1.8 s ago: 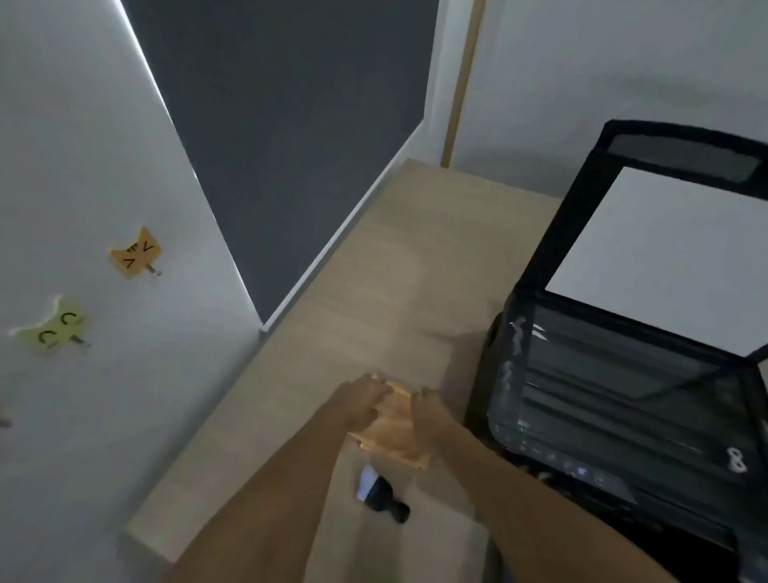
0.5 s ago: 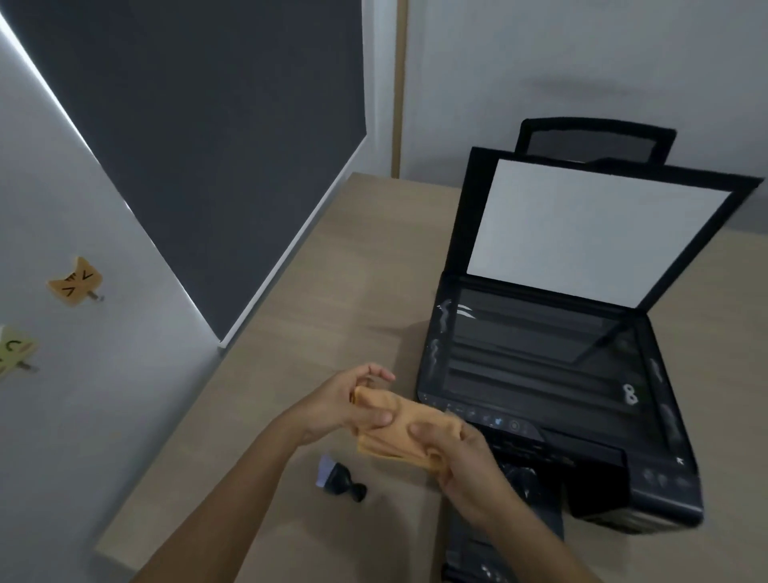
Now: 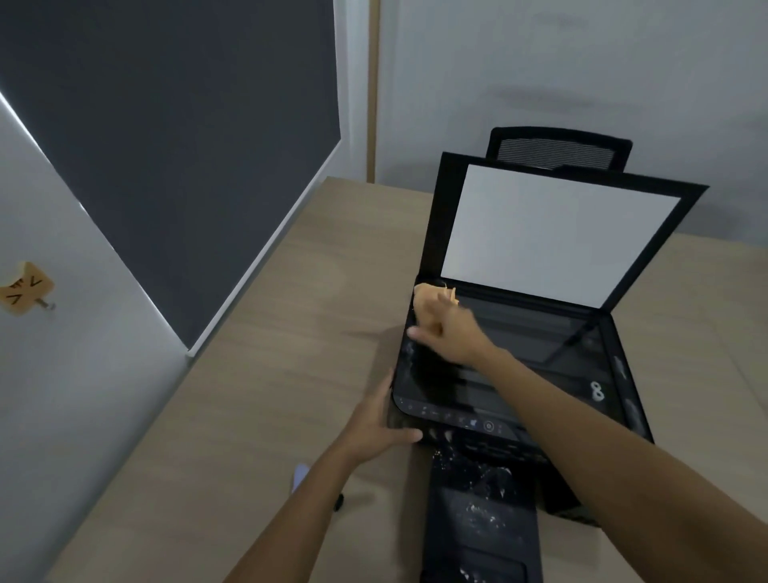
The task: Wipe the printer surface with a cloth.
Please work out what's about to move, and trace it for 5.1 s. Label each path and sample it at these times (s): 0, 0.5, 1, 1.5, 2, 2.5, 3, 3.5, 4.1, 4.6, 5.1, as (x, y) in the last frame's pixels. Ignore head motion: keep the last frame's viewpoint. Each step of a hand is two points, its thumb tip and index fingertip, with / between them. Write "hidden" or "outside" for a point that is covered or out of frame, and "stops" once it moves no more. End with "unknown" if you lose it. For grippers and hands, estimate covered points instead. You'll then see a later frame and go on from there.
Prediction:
orange cloth: (432, 303) (424, 315) (425, 316) (417, 348) (419, 346) (418, 332) (411, 353) (483, 390) (486, 395) (636, 433) (636, 369)
left hand: (423, 438)/(406, 371) (422, 424)/(401, 363) (420, 420)/(403, 364) (415, 425)/(393, 372) (416, 428)/(393, 381) (413, 425)/(394, 377) (405, 429)/(391, 383) (402, 425)/(390, 375) (397, 412)/(392, 379) (438, 367)/(420, 339) (538, 392)/(519, 366)
right hand: (414, 325)/(426, 307) (395, 331)/(411, 305) (396, 330)/(412, 306) (399, 348)/(412, 318) (392, 366)/(412, 335) (396, 350)/(410, 320) (389, 377)/(400, 342) (474, 428)/(472, 383) (467, 437)/(474, 386) (659, 452)/(637, 411) (622, 387)/(636, 360)

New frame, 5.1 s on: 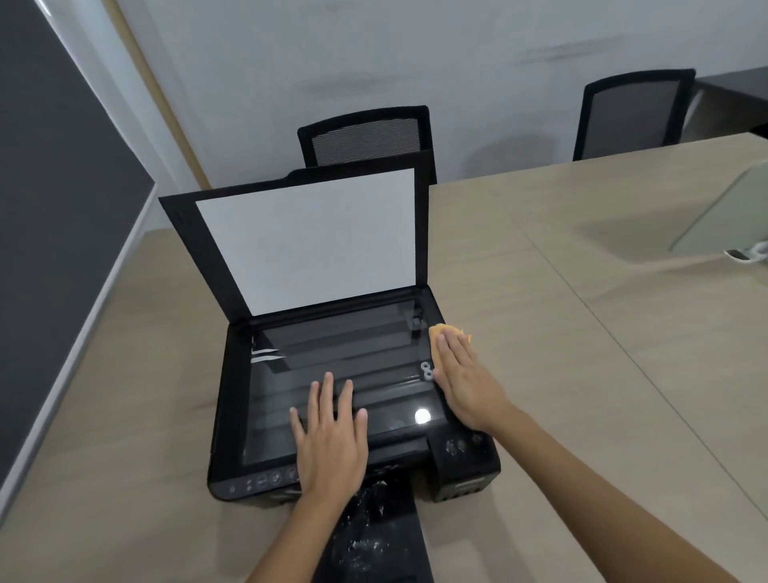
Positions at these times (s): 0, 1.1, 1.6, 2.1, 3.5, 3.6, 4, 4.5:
orange cloth: (446, 341) (432, 312) (430, 309) (428, 306) (480, 411) (481, 411) (455, 427) (476, 428)
left hand: (360, 409)/(348, 383) (287, 343)/(259, 323) (279, 335)/(246, 308) stops
right hand: (438, 365)/(447, 331) (435, 338)/(428, 311) (437, 334)/(427, 305) (436, 334)/(425, 302) (449, 456)/(467, 419) (445, 448)/(469, 416) (425, 469)/(433, 431) (481, 481)/(467, 424)

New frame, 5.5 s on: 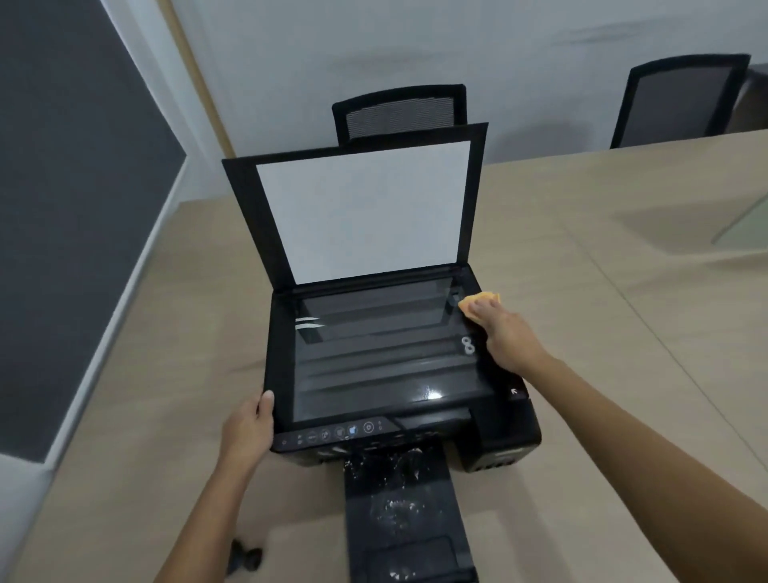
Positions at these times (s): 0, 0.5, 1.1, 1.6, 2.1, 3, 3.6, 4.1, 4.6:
orange cloth: (479, 304) (408, 420) (427, 424) (313, 546) (240, 488) (265, 435) (449, 431) (364, 449) (287, 465)
left hand: (265, 392)/(271, 398) (264, 395)/(272, 401) (268, 394)/(276, 400) (249, 496)/(320, 454) (217, 482)/(199, 461) (245, 457)/(265, 420) (370, 453)/(430, 412) unknown
right hand: (502, 333)/(472, 308) (418, 479)/(391, 408) (439, 470)/(403, 422) (310, 479)/(273, 492) (490, 380)/(504, 354) (472, 393)/(481, 361) (480, 389)/(487, 353) unknown

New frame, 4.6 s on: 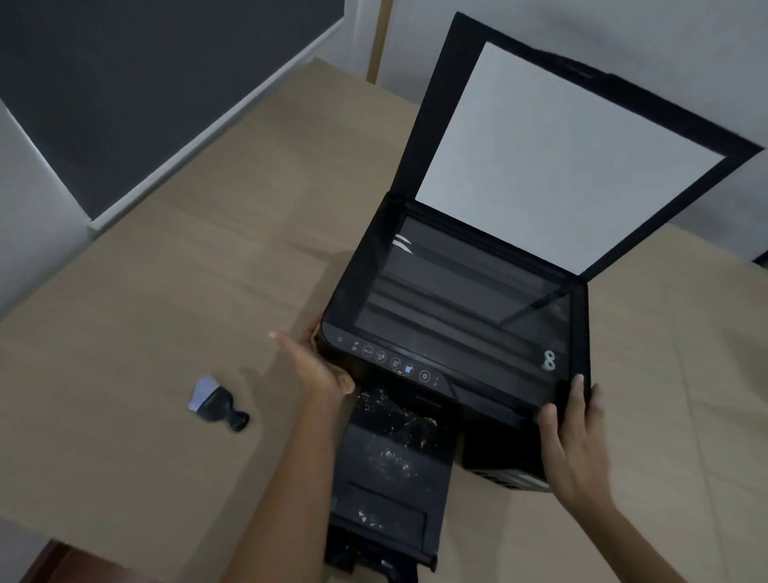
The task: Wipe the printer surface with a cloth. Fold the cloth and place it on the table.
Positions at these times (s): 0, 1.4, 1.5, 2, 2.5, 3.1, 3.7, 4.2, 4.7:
orange cloth: (326, 355) (501, 484) (502, 502) (536, 500) (543, 474) (519, 500) (307, 497) (119, 440) (70, 408)
left hand: (275, 330)/(337, 316) (495, 446)/(483, 442) (501, 441)/(494, 445) (516, 451)/(482, 430) (501, 425)/(498, 426) (499, 479)/(514, 479) (287, 469)/(313, 432) (85, 430)/(88, 408) (91, 351)/(98, 327)
right hand: (544, 406)/(576, 373) (573, 402)/(587, 374) (574, 404)/(587, 376) (581, 402)/(586, 376) (592, 405)/(592, 378) (601, 403)/(594, 377) (327, 486)/(326, 456) (182, 391)/(179, 397) (64, 301)/(36, 308)

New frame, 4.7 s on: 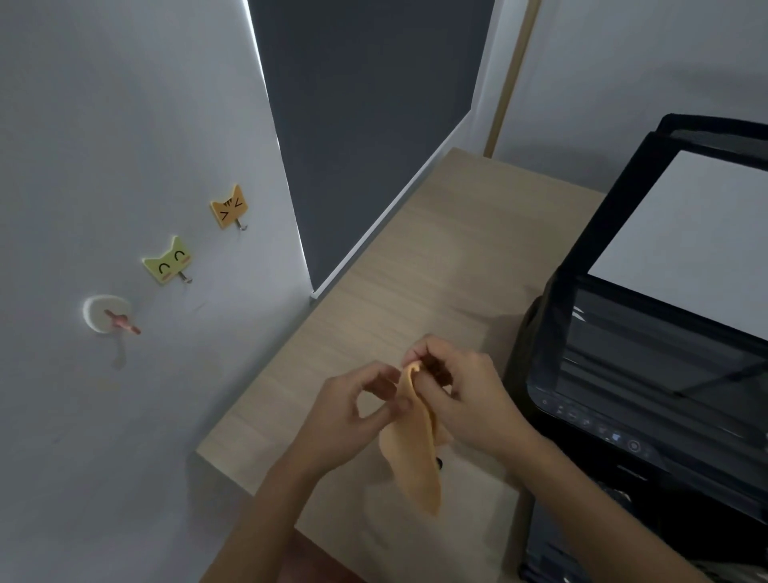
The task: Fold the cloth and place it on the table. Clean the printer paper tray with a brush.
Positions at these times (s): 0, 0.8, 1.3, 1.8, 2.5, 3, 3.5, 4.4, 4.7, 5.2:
orange cloth: (412, 442) (395, 355) (395, 338) (395, 339) (394, 348) (362, 346) (424, 376) (431, 390) stops
small black brush with white bristles: (416, 448) (416, 448) (416, 448) (416, 448) (416, 448) (416, 448) (416, 448) (524, 513) outside outside
left hand: (409, 402)/(408, 385) (315, 326)/(322, 324) (342, 287)/(343, 286) (325, 359)/(343, 343) (421, 394)/(436, 377) (345, 386)/(340, 351) (397, 422)/(418, 398) (437, 467)/(445, 468) (520, 552)/(533, 575) (524, 564)/outside
right hand: (410, 368)/(402, 373) (486, 325)/(484, 329) (464, 303)/(459, 297) (457, 358)/(451, 360) (448, 344)/(446, 345) (382, 332)/(379, 333) (448, 379)/(445, 374) (544, 517)/(542, 515) (592, 580)/outside outside

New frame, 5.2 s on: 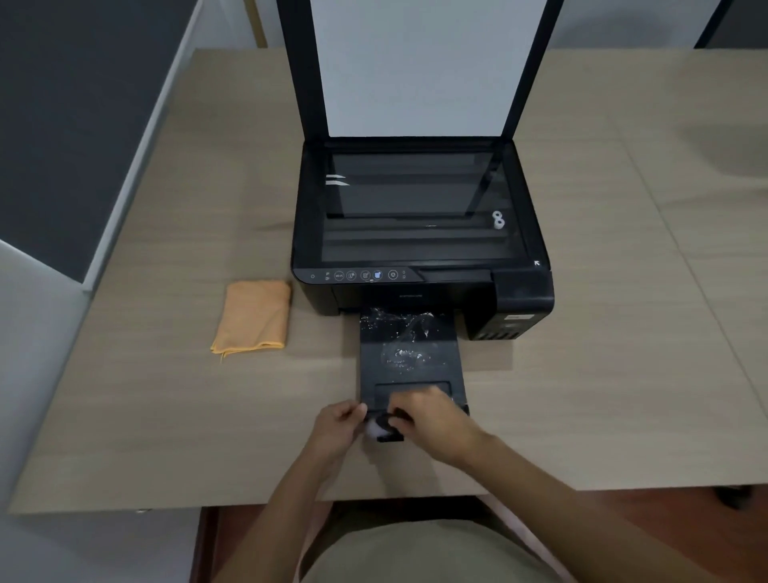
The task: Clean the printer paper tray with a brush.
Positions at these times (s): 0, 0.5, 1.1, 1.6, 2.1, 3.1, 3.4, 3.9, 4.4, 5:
small black brush with white bristles: (385, 424) (406, 428) (461, 415) (375, 403) (413, 359) (458, 333) (386, 320) (408, 313) (366, 315) (353, 371)
left hand: (365, 409)/(374, 420) (362, 410)/(370, 419) (365, 410)/(370, 418) (364, 411)/(375, 418) (364, 408)/(373, 416) (364, 407)/(372, 418) (364, 407)/(369, 418) (365, 406)/(373, 413) (364, 405)/(365, 419) (362, 407)/(355, 422)
right hand: (393, 416)/(399, 415) (421, 418)/(425, 420) (455, 386)/(465, 391) (384, 399)/(390, 403) (416, 356)/(426, 363) (466, 329)/(474, 337) (388, 328)/(396, 335) (409, 325)/(412, 323) (377, 324)/(375, 322) (358, 370)/(368, 373)

